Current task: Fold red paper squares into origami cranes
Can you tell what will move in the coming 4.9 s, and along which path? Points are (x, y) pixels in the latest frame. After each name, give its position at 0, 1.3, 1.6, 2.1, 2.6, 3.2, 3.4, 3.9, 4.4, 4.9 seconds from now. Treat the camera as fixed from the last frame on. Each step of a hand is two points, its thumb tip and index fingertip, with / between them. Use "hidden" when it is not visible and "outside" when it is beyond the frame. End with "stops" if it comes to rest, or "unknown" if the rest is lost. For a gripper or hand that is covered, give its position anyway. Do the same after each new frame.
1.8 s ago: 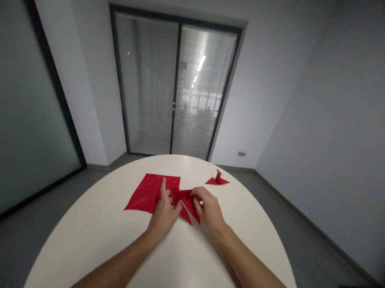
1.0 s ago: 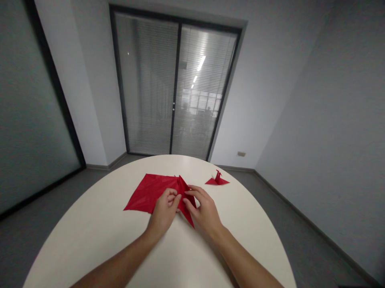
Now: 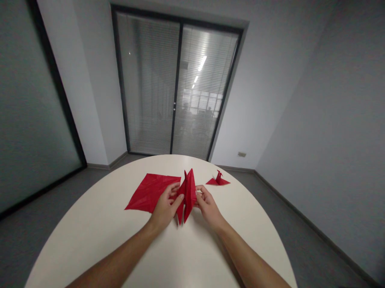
left hand: (185, 195)/(182, 185) (182, 193)/(178, 194) (183, 195)/(180, 192) (186, 197)/(185, 197) (185, 196)/(182, 195) (185, 196)/(181, 193) (184, 195)/(181, 194) (179, 192)/(175, 190) (184, 196)/(183, 196) (177, 192)/(173, 191)
right hand: (195, 191)/(193, 194) (191, 191)/(192, 190) (188, 194)/(191, 186) (187, 195)/(189, 191) (191, 195)/(190, 192) (190, 199)/(185, 195) (189, 198)/(187, 197) (198, 192)/(197, 191) (191, 194)/(186, 189) (196, 196)/(197, 186)

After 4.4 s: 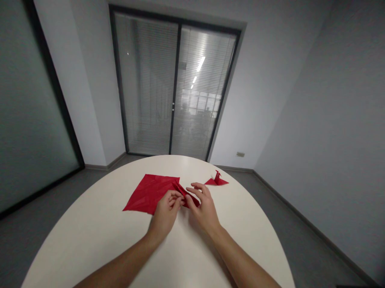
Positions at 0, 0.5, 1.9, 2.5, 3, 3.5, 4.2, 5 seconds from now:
left hand: (183, 197)/(182, 197) (175, 193)/(172, 192) (177, 195)/(179, 189) (179, 195)/(185, 190) (186, 199)/(179, 189) (184, 196)/(178, 186) (176, 196)/(172, 193) unknown
right hand: (189, 195)/(185, 190) (195, 196)/(195, 187) (190, 204)/(187, 203) (194, 196)/(191, 194) (194, 197)/(189, 194) (188, 197)/(187, 186) (193, 198)/(188, 197) (190, 200)/(187, 201)

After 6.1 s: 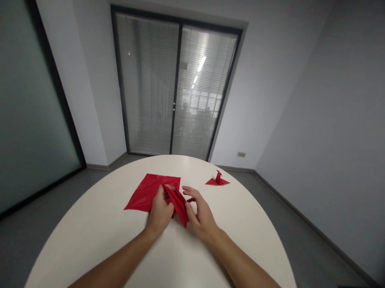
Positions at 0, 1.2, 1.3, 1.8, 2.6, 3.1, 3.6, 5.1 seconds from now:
red origami paper sheet: (178, 203) (179, 206) (180, 204) (191, 200) (184, 198) (184, 192) (184, 199) (187, 200)
left hand: (175, 199)/(174, 191) (169, 193)/(166, 187) (169, 193)/(167, 187) (171, 194)/(166, 192) (171, 201)/(180, 187) (173, 198)/(182, 186) (171, 197)/(181, 183) (166, 202)/(180, 186)
right hand: (187, 205)/(182, 194) (198, 188)/(196, 197) (198, 187)/(196, 196) (213, 186)/(209, 188) (189, 192)/(205, 180) (189, 201)/(196, 180) (200, 191)/(195, 180) (198, 188)/(202, 184)

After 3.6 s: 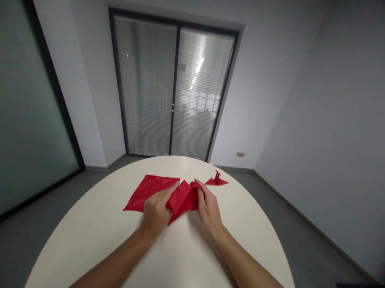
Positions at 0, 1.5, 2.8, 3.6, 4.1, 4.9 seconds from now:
red origami paper sheet: (183, 198) (187, 199) (175, 188) (155, 196) (152, 193) (152, 193)
red origami crane: (217, 180) (217, 180) (217, 180) (217, 180) (206, 187) (181, 205)
left hand: (171, 196)/(180, 182) (166, 201)/(179, 185) (164, 182)/(161, 182) (140, 187)/(139, 181) (158, 196)/(161, 186) (180, 193)/(183, 195)
right hand: (199, 190)/(194, 180) (197, 187)/(201, 183) (197, 187)/(195, 189) (180, 197)/(177, 195) unknown

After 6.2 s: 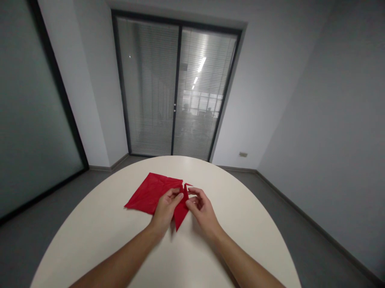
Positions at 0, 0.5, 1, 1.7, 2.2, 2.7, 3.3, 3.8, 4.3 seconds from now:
red origami crane: (182, 206) (185, 210) (187, 202) (185, 205) (182, 201) (179, 205) (191, 201) (191, 198) (190, 197)
left hand: (185, 194)/(184, 192) (188, 198)/(186, 199) (186, 195)/(182, 197) (182, 196)/(182, 194) (178, 192)/(177, 192) (175, 190)/(174, 191) (190, 204)/(186, 197) (189, 202)/(187, 201) (186, 200)/(183, 194)
right hand: (186, 201)/(187, 191) (188, 198)/(186, 196) (181, 208)/(183, 196) (184, 205)/(179, 195) (184, 210)/(186, 201) (180, 211)/(183, 217) (192, 195)/(196, 194) stops

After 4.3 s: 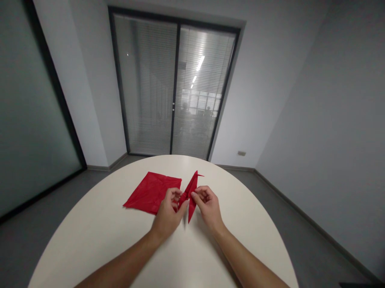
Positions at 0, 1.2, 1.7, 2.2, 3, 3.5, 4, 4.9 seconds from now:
red origami crane: (190, 196) (188, 202) (188, 200) (186, 199) (188, 200) (186, 198) (184, 203) (188, 201)
left hand: (186, 199)/(182, 193) (185, 195)/(186, 201) (184, 197)/(185, 198) (182, 194)/(180, 197) (186, 198)/(180, 198) (185, 196)/(177, 192) (181, 197)/(177, 194) (182, 197)/(178, 195)
right hand: (193, 193)/(196, 193) (192, 196)/(190, 188) (190, 201)/(190, 193) (191, 202)/(188, 194) (194, 192)/(192, 196) (185, 205)/(188, 195) (193, 196)/(190, 196) (198, 193)/(197, 195)

